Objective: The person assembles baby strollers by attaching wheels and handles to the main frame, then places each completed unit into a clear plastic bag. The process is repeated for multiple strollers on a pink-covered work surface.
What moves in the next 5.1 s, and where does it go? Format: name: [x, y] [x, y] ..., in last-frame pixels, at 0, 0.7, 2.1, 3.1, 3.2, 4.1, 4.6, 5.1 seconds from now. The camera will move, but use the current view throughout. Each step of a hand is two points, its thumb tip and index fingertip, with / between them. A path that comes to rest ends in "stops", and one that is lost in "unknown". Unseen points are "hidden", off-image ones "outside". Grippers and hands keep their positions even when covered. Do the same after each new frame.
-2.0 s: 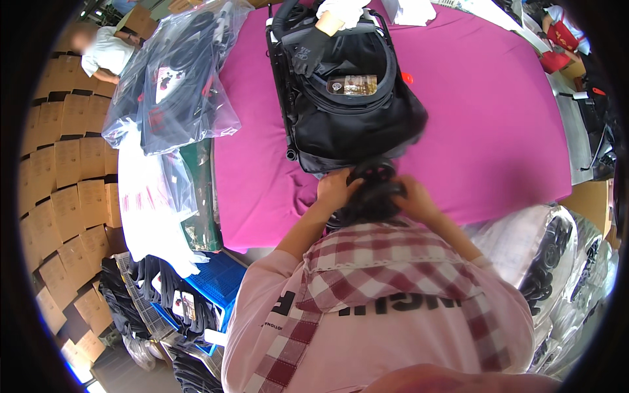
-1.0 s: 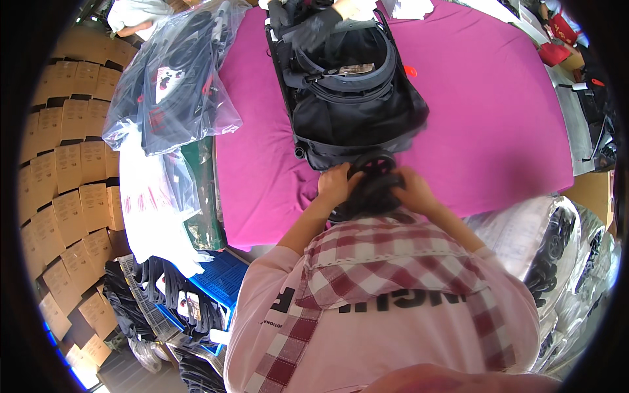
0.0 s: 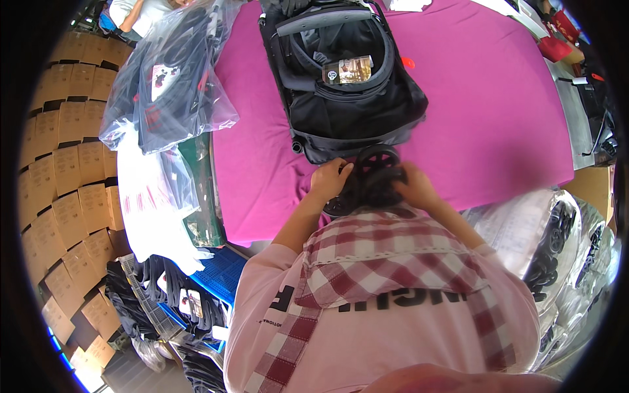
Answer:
black folded stroller: [344, 79] [344, 79] [344, 79] [342, 92] stops
black stroller wheel assembly: [340, 195] [310, 185] [314, 43] hidden hidden hidden hidden hidden
black stroller wheel assembly: [379, 175] [401, 155] [356, 33] hidden hidden hidden hidden hidden
left hand: [351, 167]/[345, 166] [318, 175]/[313, 164] [323, 61]/[314, 40] [313, 149]/[304, 147] [312, 149]/[306, 149] [306, 142]/[308, 150] stops
right hand: [396, 182]/[399, 171] [422, 145]/[421, 135] [361, 53]/[364, 32] [402, 129]/[403, 130] [400, 129]/[402, 131] [408, 125]/[407, 132] [415, 120]/[406, 127] [407, 131]/[403, 132]

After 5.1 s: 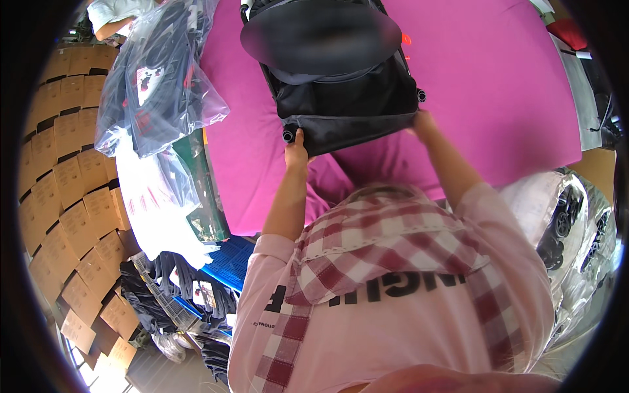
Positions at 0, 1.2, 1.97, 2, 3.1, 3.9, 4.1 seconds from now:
black folded stroller: [336, 69] [329, 49] [328, 34] [327, 33] [325, 28] [310, 37] [301, 40]
left hand: [300, 129]/[305, 138] [303, 130]/[307, 135] [312, 124]/[297, 126] [313, 129]/[290, 124] [304, 117]/[296, 106] [274, 114]/[263, 101] [260, 118]/[244, 111]
right hand: [408, 110]/[404, 111] [412, 101]/[406, 104] [413, 96]/[423, 82] [410, 101]/[421, 81] [410, 89]/[410, 77] [378, 103]/[391, 91] [367, 102]/[380, 88]

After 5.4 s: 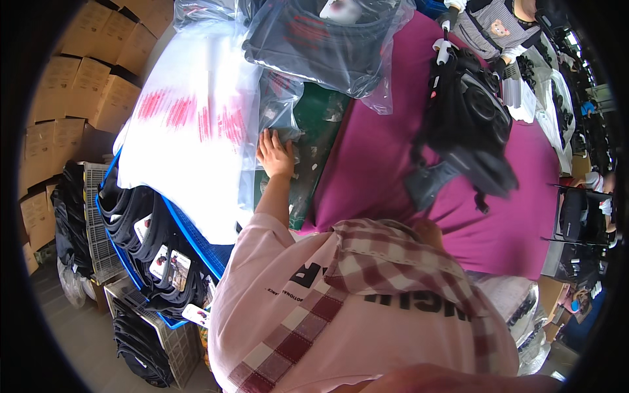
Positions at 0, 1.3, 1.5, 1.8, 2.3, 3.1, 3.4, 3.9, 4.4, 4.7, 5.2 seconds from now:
stack of plastic bags with red print: [192, 123] [182, 123] [182, 126] [194, 137] [193, 137] [182, 128] [195, 131] [173, 114] [201, 88] [204, 83] [230, 104]
left hand: [290, 142]/[275, 133] [215, 166]/[200, 167] [217, 159]/[212, 159] [292, 149]/[286, 140] [281, 156]/[271, 141] [261, 154]/[246, 135] [177, 196]/[176, 207] [161, 163]/[167, 164] [205, 132]/[203, 136] [205, 130]/[202, 133] [245, 148]/[237, 149]
right hand: [415, 227]/[417, 224] [399, 219]/[401, 217] [391, 215]/[393, 213] [371, 212]/[373, 208] [335, 163]/[339, 152] [272, 104]/[288, 94] [284, 104]/[301, 94] [305, 111]/[312, 103] [330, 88]/[335, 85] [328, 89]/[334, 88] [381, 152]/[387, 151]

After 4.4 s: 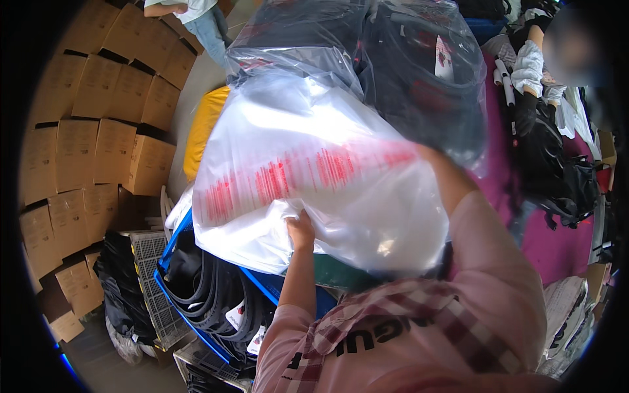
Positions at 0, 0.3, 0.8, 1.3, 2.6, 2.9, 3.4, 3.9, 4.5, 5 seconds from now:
stack of plastic bags with red print: [319, 177] [325, 175] [359, 189] [355, 197] [357, 207] [346, 204] stops
single clear plastic bag: hidden hidden hidden hidden hidden [376, 212] [398, 237] [385, 234] [384, 238] [406, 259]
left hand: [303, 210]/[296, 213] [304, 209]/[297, 210] [355, 224]/[341, 224] [315, 244]/[308, 243] [367, 234]/[368, 229] [399, 255]/[398, 249] [421, 258]/[419, 258] [426, 279]/[422, 280] [409, 292]/[407, 290] [437, 294]/[430, 283]
right hand: [418, 143]/[420, 138] [417, 146]/[420, 142] [465, 199]/[469, 196] [449, 198]/[456, 197] [466, 238]/[469, 234] [438, 260]/[440, 248] [461, 237]/[449, 235] [447, 245]/[444, 236] [457, 243]/[448, 243] [462, 262]/[468, 267]

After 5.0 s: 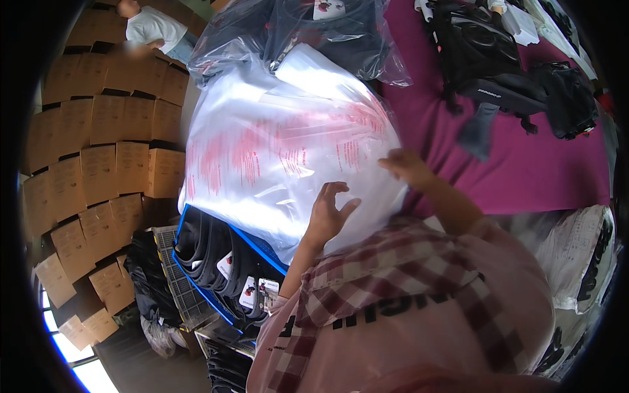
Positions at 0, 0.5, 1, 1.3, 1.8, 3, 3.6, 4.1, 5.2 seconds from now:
single clear plastic bag: [305, 167] [300, 180] [283, 209] [298, 207] [268, 243] [314, 250] [330, 282] [334, 317] [471, 267]
left hand: [358, 203]/[347, 193] [240, 205]/[248, 204] [281, 229]/[277, 221] [267, 246]/[270, 244] [180, 318]/[173, 313] [316, 317]/[323, 295] [359, 355]/[360, 350] [348, 373]/[336, 370] [480, 383]/outside
right hand: [377, 165]/[393, 172] [408, 159]/[415, 161] [319, 209]/[293, 188] [365, 132]/[360, 116] [372, 143]/[369, 127] [282, 178]/[274, 148] [289, 207]/[276, 179] [261, 238]/[233, 240] [474, 244]/[471, 239]

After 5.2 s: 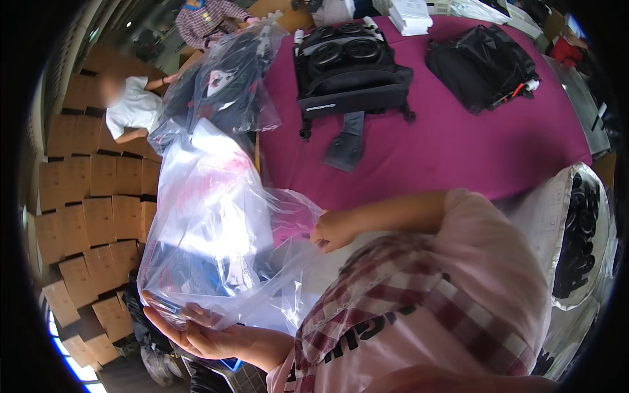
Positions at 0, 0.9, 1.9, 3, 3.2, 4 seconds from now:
single clear plastic bag: [236, 260] [295, 193] [265, 203] [264, 177] [275, 191] [301, 160]
left hand: [183, 327]/[147, 308] [215, 200]/[217, 200] [206, 246]/[203, 228] [202, 205]/[183, 173] [212, 247]/[191, 216] [230, 118]/[222, 110]
right hand: [325, 253]/[323, 249] [362, 202]/[365, 196] [293, 217]/[287, 205] [303, 175]/[296, 177] [252, 133]/[255, 118] [377, 174]/[375, 169]

